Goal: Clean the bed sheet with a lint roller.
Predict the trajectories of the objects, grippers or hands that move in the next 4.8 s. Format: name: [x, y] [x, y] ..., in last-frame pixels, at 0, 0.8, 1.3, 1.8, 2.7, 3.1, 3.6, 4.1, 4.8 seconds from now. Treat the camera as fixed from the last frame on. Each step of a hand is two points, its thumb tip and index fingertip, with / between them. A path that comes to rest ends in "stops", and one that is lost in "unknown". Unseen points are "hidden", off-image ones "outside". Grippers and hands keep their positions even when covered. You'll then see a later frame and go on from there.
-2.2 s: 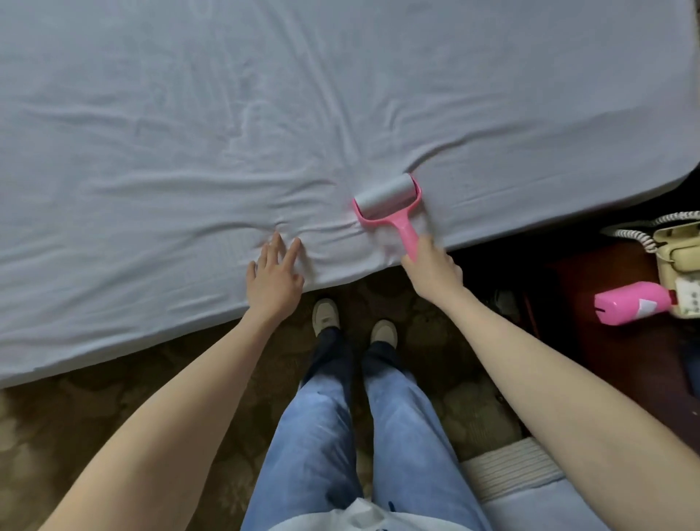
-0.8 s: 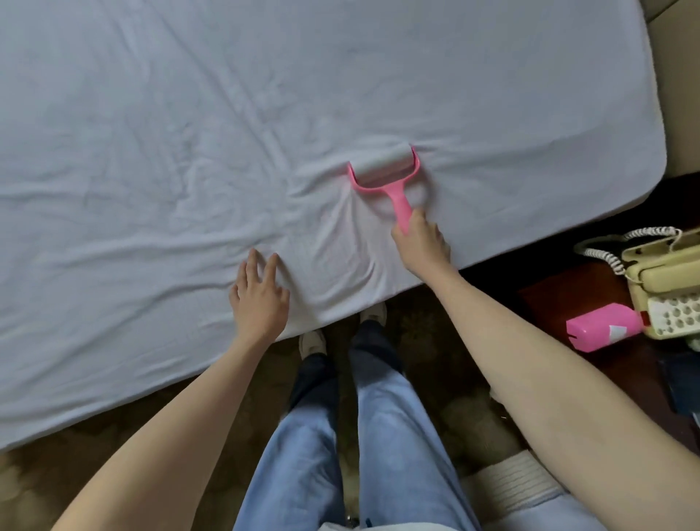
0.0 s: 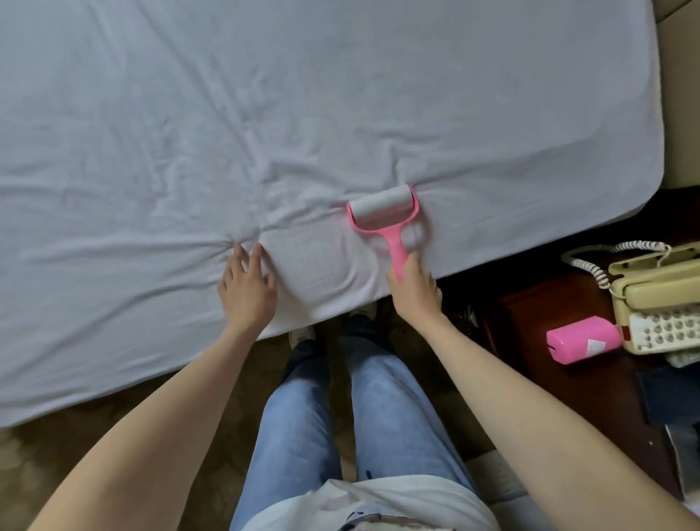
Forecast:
pink lint roller: [388, 224] [374, 183] [319, 75] [309, 61] [290, 20] outside outside outside outside
left hand: [265, 273]/[255, 245] [239, 194]/[228, 161] [237, 196]/[226, 155] [237, 199]/[223, 160] [202, 165]/[192, 134] [179, 118]/[168, 90] [161, 44]/[144, 12] [165, 51]/[144, 10] outside
right hand: [395, 268]/[406, 270] [391, 226]/[404, 225] [335, 122]/[353, 121] [325, 107]/[344, 104] [304, 66]/[321, 69] [286, 7]/[307, 10] outside outside outside

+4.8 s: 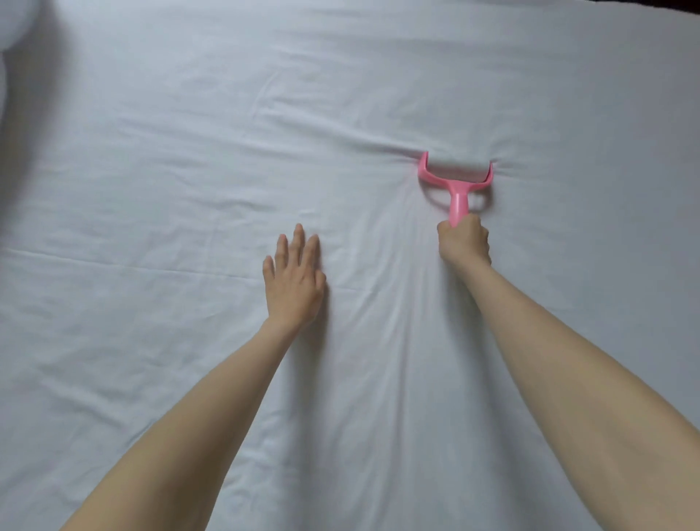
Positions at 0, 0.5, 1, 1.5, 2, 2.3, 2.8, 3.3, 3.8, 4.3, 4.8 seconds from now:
pink lint roller: [457, 184] [461, 188] [460, 169] [458, 75] [454, 173] [448, 74] [454, 143] [531, 206] [521, 63] [521, 137] [515, 58]
left hand: [312, 270]/[310, 237] [324, 255]/[314, 222] [324, 250]/[310, 220] [323, 254]/[308, 224] [322, 255]/[308, 225] [321, 255]/[308, 226] [322, 255]/[308, 226] [348, 247]/[325, 222] stops
right hand: [450, 225]/[463, 226] [455, 235]/[467, 240] [456, 212]/[468, 215] [454, 122]/[468, 118] [452, 217]/[464, 222] [448, 117]/[464, 113] [456, 189]/[468, 190] [527, 251]/[533, 253] [521, 104]/[525, 98] [516, 184]/[527, 186] [510, 103]/[515, 98]

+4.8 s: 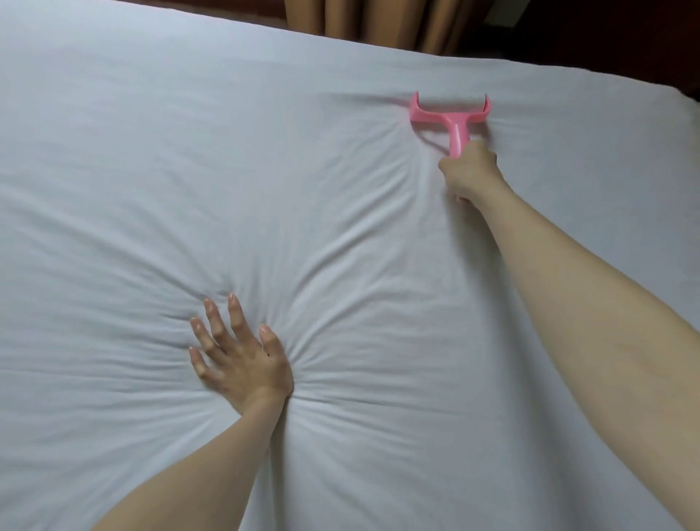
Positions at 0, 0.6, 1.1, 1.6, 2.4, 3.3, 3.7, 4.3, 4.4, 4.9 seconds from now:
pink lint roller: [453, 117] [462, 276] [454, 240] [442, 215] outside outside outside outside outside outside
left hand: [258, 332]/[225, 303] [259, 332]/[226, 301] [260, 331]/[227, 301] [260, 332]/[228, 301] outside/[244, 492] outside/[248, 502] outside outside outside outside
right hand: [451, 165]/[457, 159] [462, 336]/[478, 339] [450, 295]/[464, 291] [440, 266]/[453, 264] outside outside outside outside outside outside

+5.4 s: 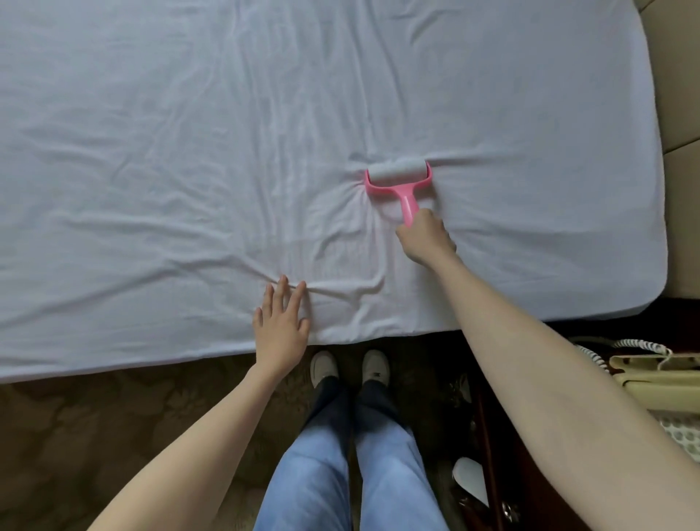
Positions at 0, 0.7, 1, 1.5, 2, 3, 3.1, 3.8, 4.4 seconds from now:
pink lint roller: [401, 187] [423, 271] [402, 227] [446, 322] [480, 322] [460, 212] [456, 182] [451, 143] [443, 40]
left hand: [303, 315]/[299, 281] [302, 331]/[300, 297] [293, 335]/[290, 304] [314, 327]/[309, 293] [331, 324]/[323, 291] [335, 250]/[324, 220] [330, 227]/[321, 197] [324, 164]/[318, 132] [327, 160]/[319, 132]
right hand: [408, 228]/[419, 224] [436, 316]/[445, 315] [409, 272]/[420, 268] [454, 372]/[466, 374] [487, 373]/[498, 372] [458, 256]/[460, 258] [454, 225]/[457, 227] [447, 172]/[458, 190] [439, 70]/[450, 82]

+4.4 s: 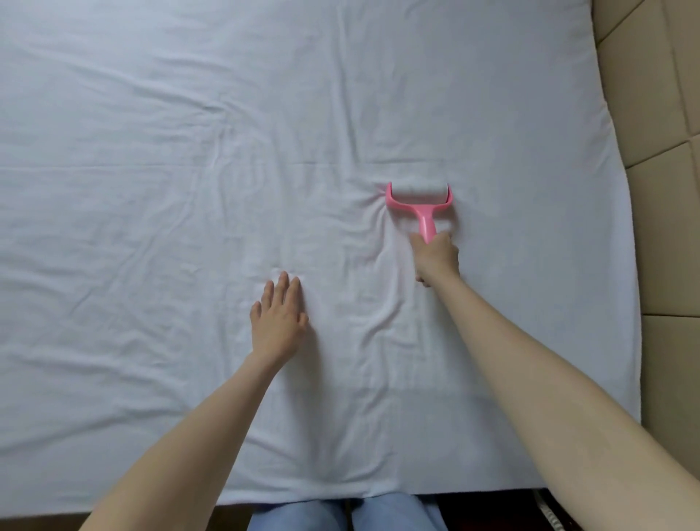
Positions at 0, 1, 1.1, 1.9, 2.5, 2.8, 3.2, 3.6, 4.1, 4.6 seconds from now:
pink lint roller: [422, 207] [406, 91] [403, 69] [406, 97] outside outside [397, 27] outside [401, 50] [454, 71]
left hand: [296, 311]/[292, 276] [285, 182]/[280, 152] [288, 156]/[281, 129] [303, 130]/[288, 109] [297, 142]/[285, 118] [298, 142]/[285, 120] [297, 142]/[285, 120] [296, 145]/[285, 121] [295, 144]/[285, 124] [326, 123]/[309, 103]
right hand: [416, 236]/[427, 245] [409, 125]/[422, 125] [407, 103]/[420, 103] [410, 137]/[421, 138] outside [399, 38]/[412, 34] [403, 65]/[417, 64] outside [409, 89]/[420, 89] [458, 107]/[468, 109]

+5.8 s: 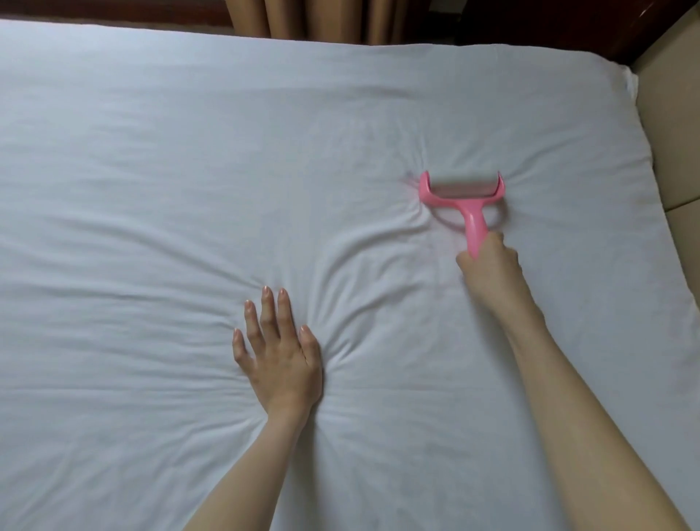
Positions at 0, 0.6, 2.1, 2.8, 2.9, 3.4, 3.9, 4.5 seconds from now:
pink lint roller: [465, 201] [457, 166] outside [474, 408] [470, 379] outside outside outside
left hand: [296, 330]/[275, 296] [299, 328]/[278, 294] [312, 508]/[299, 442] outside outside outside outside outside
right hand: [467, 253]/[486, 251] [458, 218]/[476, 208] outside [484, 474]/[504, 448] [479, 443]/[496, 418] outside outside outside

